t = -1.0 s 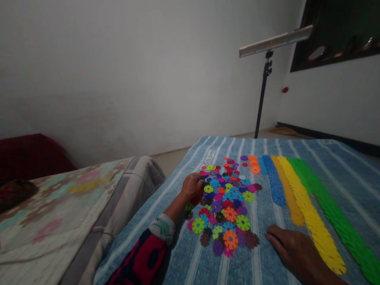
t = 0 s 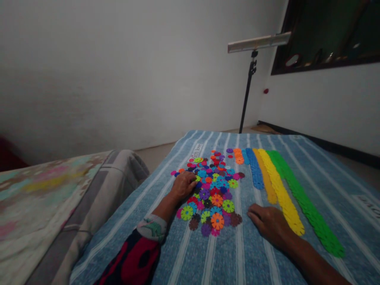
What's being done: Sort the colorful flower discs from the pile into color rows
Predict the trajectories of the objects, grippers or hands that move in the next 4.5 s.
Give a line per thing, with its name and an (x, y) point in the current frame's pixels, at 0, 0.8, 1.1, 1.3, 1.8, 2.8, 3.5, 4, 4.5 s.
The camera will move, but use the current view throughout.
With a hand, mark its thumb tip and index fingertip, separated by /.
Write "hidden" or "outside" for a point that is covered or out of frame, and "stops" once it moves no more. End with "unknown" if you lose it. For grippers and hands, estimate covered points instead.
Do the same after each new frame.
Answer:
amber flower disc: hidden hidden hidden hidden hidden hidden (190, 177) (183, 174) (175, 178)
left hand: (196, 182)/(197, 183) (185, 178)/(188, 178) (215, 201)/(216, 189) (210, 191)/(211, 186) (201, 187)/(200, 191) (179, 178)/(180, 177) (192, 176)/(190, 177) (186, 172)/(184, 171) (178, 178)/(176, 177)

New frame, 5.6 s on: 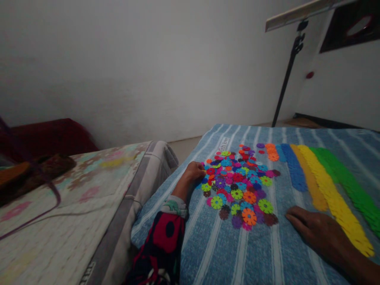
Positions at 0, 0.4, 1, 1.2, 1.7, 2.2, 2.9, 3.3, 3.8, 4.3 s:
amber flower disc: (204, 168) (204, 169) (207, 165) (207, 164) (300, 192) (314, 192) (318, 197) stops
left hand: (205, 175)/(203, 174) (205, 173)/(203, 171) (209, 168)/(205, 168) (209, 165)/(206, 164) (294, 192)/(291, 190) (303, 193)/(307, 192) (303, 197)/(306, 197) (303, 197)/(305, 196) (282, 175)/(285, 175) (289, 176)/(288, 175)
right hand: (288, 216)/(287, 222) (286, 211)/(285, 217) (281, 208)/(282, 211) (292, 202)/(291, 208) outside outside/(369, 199) (378, 199)/(366, 199) stops

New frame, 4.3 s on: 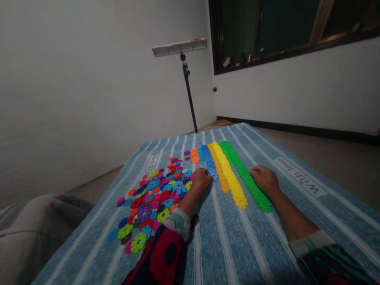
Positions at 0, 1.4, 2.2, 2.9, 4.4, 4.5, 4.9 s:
left hand: (211, 178)/(209, 178) (210, 177)/(210, 177) (213, 178)/(210, 174) (212, 182)/(209, 178) (177, 208)/(180, 200) (172, 207)/(175, 202) (165, 205)/(168, 200)
right hand: (252, 171)/(250, 173) (253, 171)/(251, 174) (252, 172)/(251, 174) (253, 174)/(254, 177) stops

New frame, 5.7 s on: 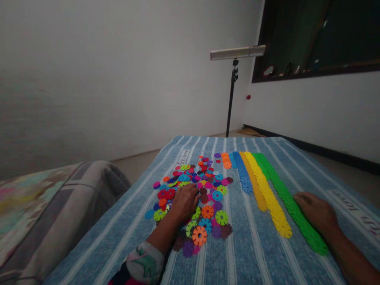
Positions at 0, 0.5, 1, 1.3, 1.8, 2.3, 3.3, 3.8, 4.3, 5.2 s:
left hand: (199, 196)/(200, 197) (199, 197)/(201, 199) (216, 197)/(214, 194) (206, 181)/(207, 183) (205, 177)/(207, 176) (200, 176)/(198, 173) (199, 180)/(203, 179) unknown

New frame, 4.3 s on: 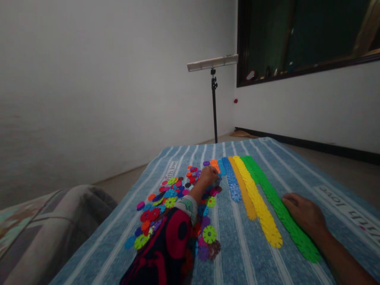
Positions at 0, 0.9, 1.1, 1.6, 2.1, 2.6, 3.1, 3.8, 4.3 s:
left hand: (216, 178)/(217, 177) (218, 175)/(222, 174) (220, 176)/(222, 174) (205, 183)/(209, 182) (188, 201)/(190, 203) (198, 195)/(200, 192) (192, 192)/(196, 193) (196, 202)/(199, 200) (186, 189)/(188, 186)

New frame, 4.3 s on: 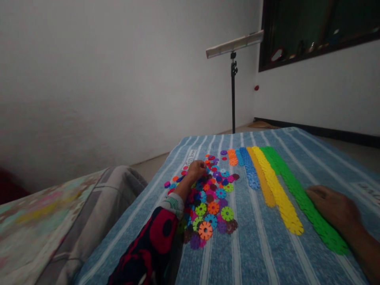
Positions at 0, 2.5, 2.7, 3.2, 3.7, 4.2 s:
light blue flower disc: hidden (205, 163) (225, 161) (240, 163) stops
left hand: (204, 173)/(206, 170) (208, 172)/(205, 169) (225, 168)/(225, 166) (235, 164)/(238, 163) stops

